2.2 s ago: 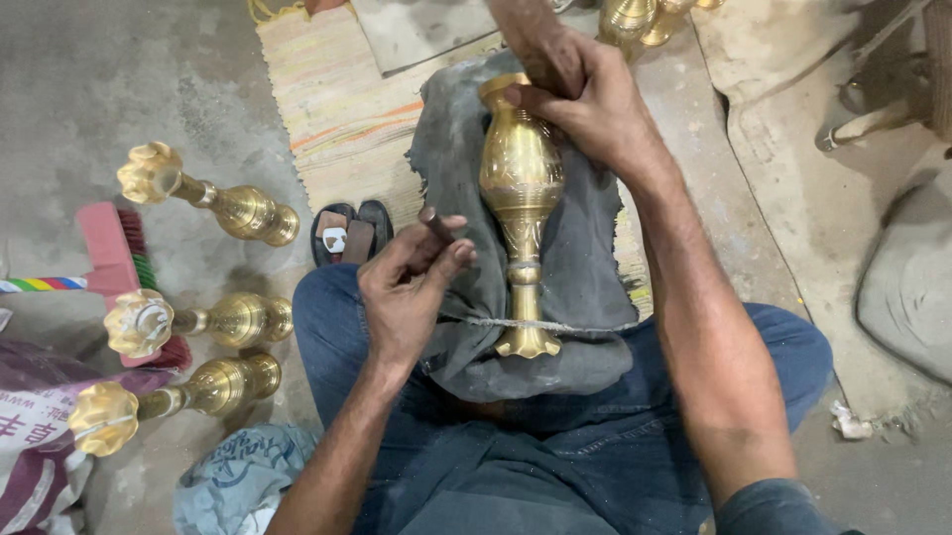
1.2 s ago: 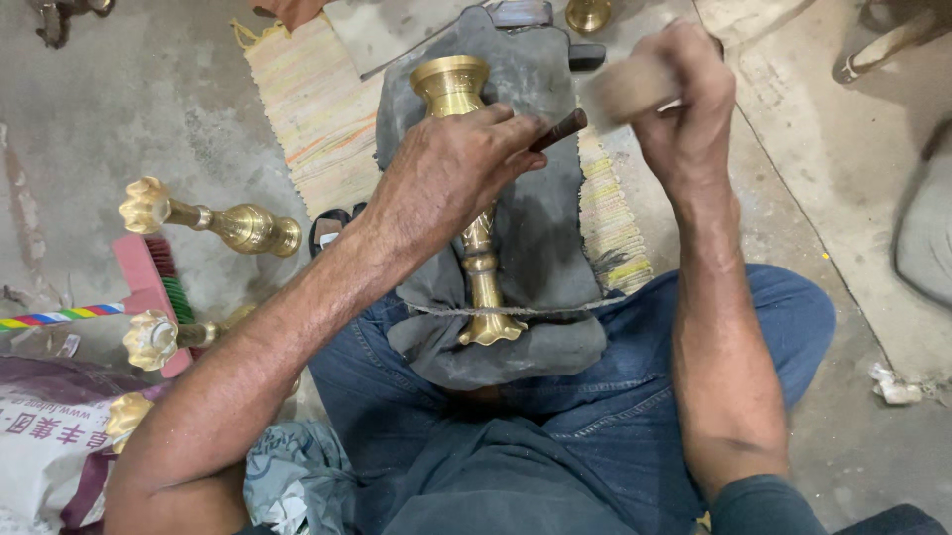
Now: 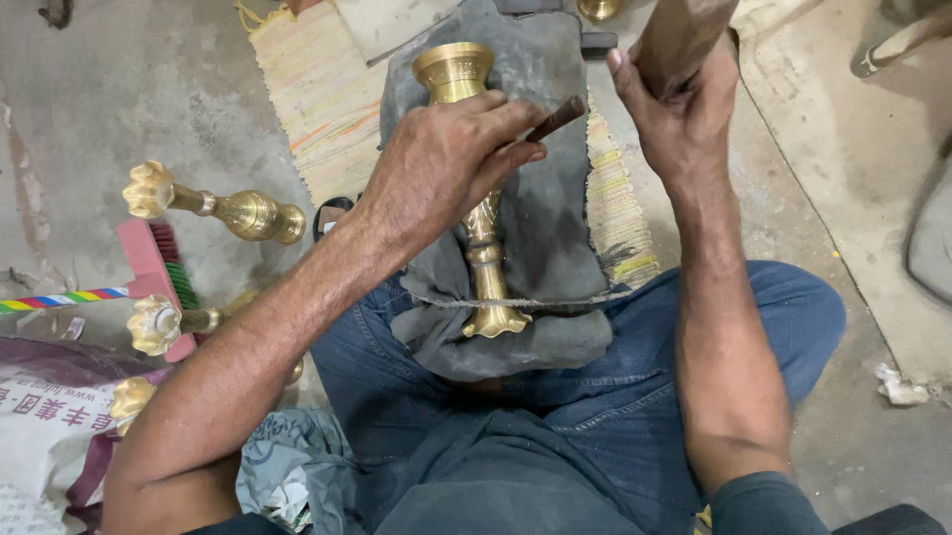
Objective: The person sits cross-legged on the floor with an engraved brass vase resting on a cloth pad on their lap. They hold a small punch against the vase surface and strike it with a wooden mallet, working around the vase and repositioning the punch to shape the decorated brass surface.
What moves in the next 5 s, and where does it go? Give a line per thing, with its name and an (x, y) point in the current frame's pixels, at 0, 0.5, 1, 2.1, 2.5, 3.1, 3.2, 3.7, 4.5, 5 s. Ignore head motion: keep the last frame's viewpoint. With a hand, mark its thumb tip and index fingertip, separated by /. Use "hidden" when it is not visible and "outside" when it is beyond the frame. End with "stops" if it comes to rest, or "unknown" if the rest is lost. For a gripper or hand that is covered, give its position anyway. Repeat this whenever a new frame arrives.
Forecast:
small metal punch: (549, 123) (534, 135) (545, 123) (535, 132) (530, 131) (523, 132) (510, 145) (513, 146) (513, 141) (523, 127)
wooden block mallet: (680, 42) (629, 85) (668, 58) (689, 51) (686, 53) (651, 69) (614, 98) (631, 91) (658, 82) (679, 38)
left hand: (541, 157)/(535, 120) (539, 161)/(528, 127) (536, 159)/(533, 113) (529, 164)/(530, 119) (523, 168)/(525, 120) (513, 171)/(518, 119) (513, 170)/(500, 143) (511, 176)/(502, 133) (512, 163)/(512, 118) (523, 157)/(527, 112)
right hand: (621, 69)/(649, 41) (617, 74)/(647, 51) (618, 78)/(652, 55) (625, 74)/(661, 32) (638, 93)/(664, 57) (630, 92)/(654, 60) (640, 97)/(664, 53) (630, 98)/(658, 47) (698, 106)/(696, 76) (727, 88)/(717, 58)

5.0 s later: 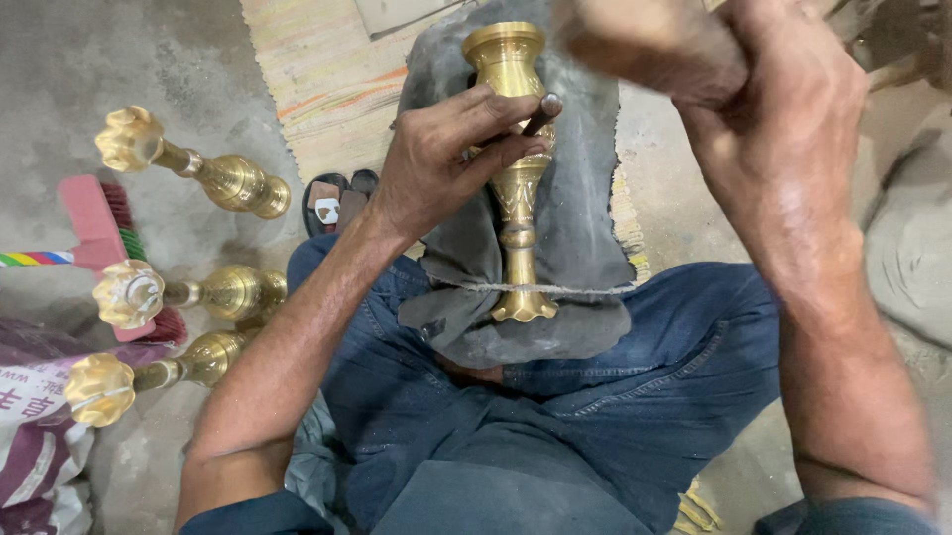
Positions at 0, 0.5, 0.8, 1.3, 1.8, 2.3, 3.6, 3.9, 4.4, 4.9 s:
small metal punch: (537, 119) (536, 117) (535, 113) (528, 108) (530, 114) (529, 127) (515, 133) (504, 123) (508, 139) (505, 141)
wooden block mallet: (692, 52) (685, 55) (687, 44) (672, 17) (664, 27) (653, 55) (615, 48) (589, 37) (577, 59) (572, 58)
left hand: (533, 149)/(543, 104) (545, 139)/(537, 104) (539, 143)/(537, 101) (535, 142)/(530, 96) (533, 148)/(537, 105) (535, 149)/(533, 115) (527, 148)/(518, 126) (518, 151)/(517, 122) (521, 152)/(516, 134) (518, 151)/(513, 131)
right hand: (727, 104)/(727, 74) (751, 70)/(738, 38) (755, 63)/(746, 28) (747, 51)/(738, 18) (734, 42)/(725, 11) (731, 41)/(727, 9) (676, 29)/(660, 10) (630, 31)/(623, 12) (641, 23)/(632, 6) (623, 50)/(627, 21)

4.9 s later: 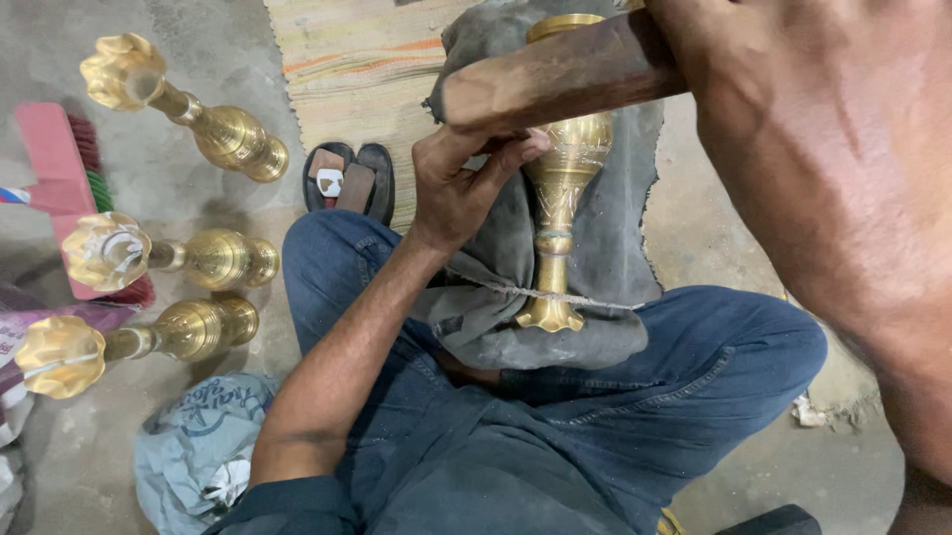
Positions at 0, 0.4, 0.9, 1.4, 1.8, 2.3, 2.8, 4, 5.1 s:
engraved brass vase: (561, 172) (561, 172) (561, 172) (552, 177) (545, 170) (538, 174) stops
small metal punch: (524, 135) (523, 139) (481, 161) (441, 184) (449, 178) (604, 125) (600, 118) stops
wooden block mallet: (625, 62) (614, 70) (585, 76) (542, 54) outside (673, 42) (750, 62) (713, 67) (685, 76)
left hand: (536, 148)/(534, 126) (533, 149)/(529, 131) (528, 157)/(529, 144) (461, 194)/(453, 170) (467, 194)/(460, 171) (594, 157)/(597, 113) (585, 153)/(583, 116) (586, 153)/(594, 109) (572, 159)/(587, 104)
right hand: (679, 62)/(689, 33) (715, 32)/(710, 18) (682, 84)/(689, 55) (524, 37)/(526, 21) (532, 30)/(560, 2) (633, 73)/(691, 13) (673, 49)/(703, 37) (671, 64)/(711, 41) (672, 94)/(713, 27)

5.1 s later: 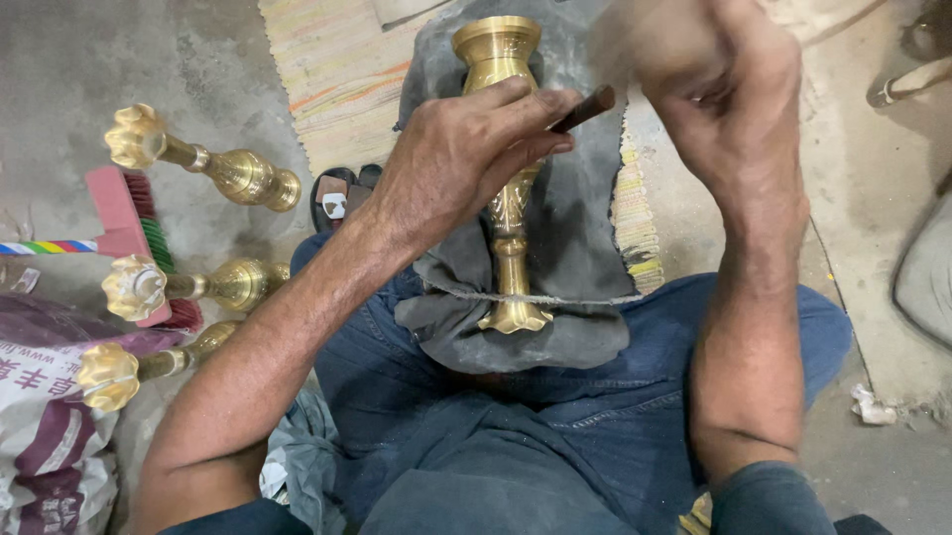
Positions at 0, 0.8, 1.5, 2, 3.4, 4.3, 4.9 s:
small metal punch: (579, 113) (568, 116) (545, 129) (544, 128) (525, 128) (510, 135) (500, 140)
wooden block mallet: (677, 52) (728, 41) (643, 81) (664, 76) (690, 61) (666, 104) (675, 84)
left hand: (561, 156)/(569, 98) (550, 159)/(561, 101) (549, 157)/(554, 111) (537, 160)/(549, 106) (517, 163)/(529, 113) (506, 160)/(513, 122) (506, 169)/(507, 129)
right hand: (667, 73)/outside (648, 58)/(703, 39) (688, 108)/(693, 80) (701, 83)/(707, 53) (698, 102)/(703, 67) (707, 118)/(707, 92) (708, 122)/(700, 95)

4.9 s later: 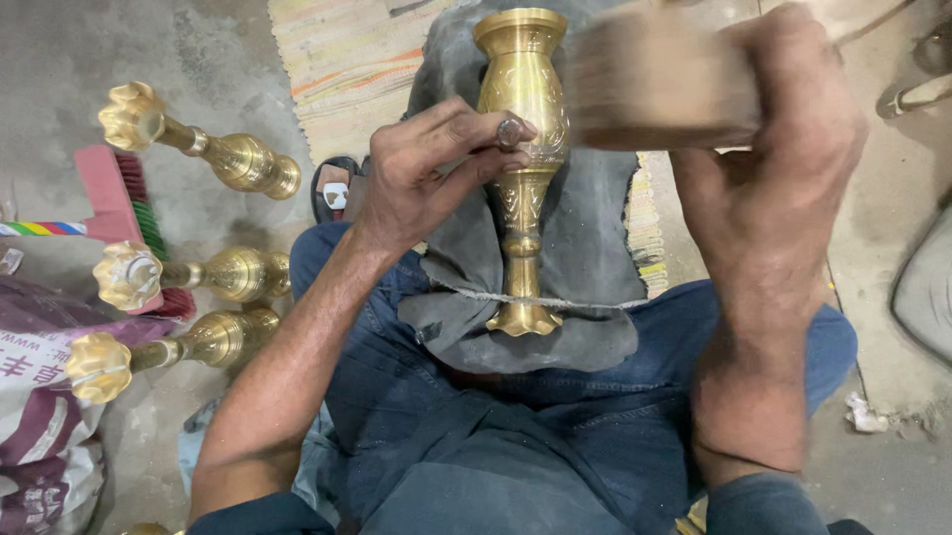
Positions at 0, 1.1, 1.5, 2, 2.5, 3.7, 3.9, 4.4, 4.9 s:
small metal punch: (509, 135) (482, 131) (476, 140) (469, 151) (417, 144) (396, 162) (346, 117) (575, 116) (581, 121)
wooden block mallet: (692, 86) (684, 114) (668, 113) (642, 123) (658, 214) (636, 250) (636, 250) (710, 71) (723, 61)
left hand: (513, 165)/(518, 124) (496, 155)/(504, 119) (500, 161)/(500, 130) (493, 160)/(480, 135) (437, 121)/(431, 104) (413, 133)/(405, 105) (374, 110)/(356, 83) (558, 151)/(569, 102) (565, 155)/(572, 108)
right hand: (722, 126)/(718, 99) (706, 122)/(710, 100) (705, 129)/(709, 90) (667, 122)/(678, 85) (634, 179)/(664, 145) outside (606, 125)/(647, 75) (658, 27)/(701, 14) (662, 78)/(701, 15)

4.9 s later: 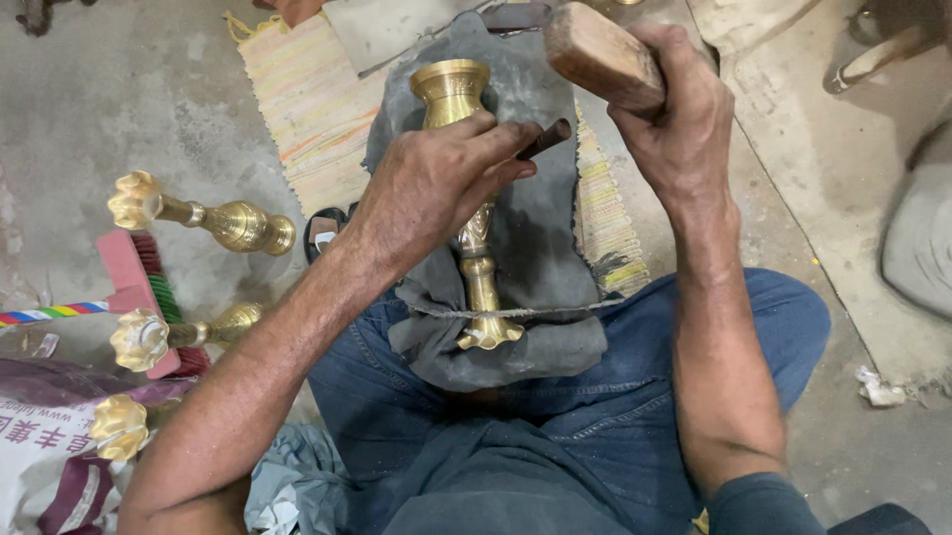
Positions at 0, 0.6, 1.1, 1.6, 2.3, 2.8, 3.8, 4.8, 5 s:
small metal punch: (540, 143) (529, 143) (534, 135) (539, 137) (529, 142) (519, 142) (524, 128) stops
wooden block mallet: (632, 71) (631, 98) (647, 68) (660, 65) (638, 72) (631, 107) (623, 81) (621, 62) (613, 60)
left hand: (530, 176)/(529, 133) (529, 173)/(529, 127) (525, 175)/(525, 129) (529, 178)/(528, 130) (524, 180)/(526, 130) (523, 173)/(517, 129) (526, 162)/(518, 118) (521, 159)/(513, 111) (519, 163)/(509, 118)
right hand: (614, 92)/(633, 32) (618, 97)/(638, 69) (637, 83)/(654, 61) (623, 106)/(641, 66) (619, 100)/(651, 50) (651, 110)/(661, 82) (672, 110)/(680, 52) (692, 103)/(690, 76) (693, 98)/(682, 63)

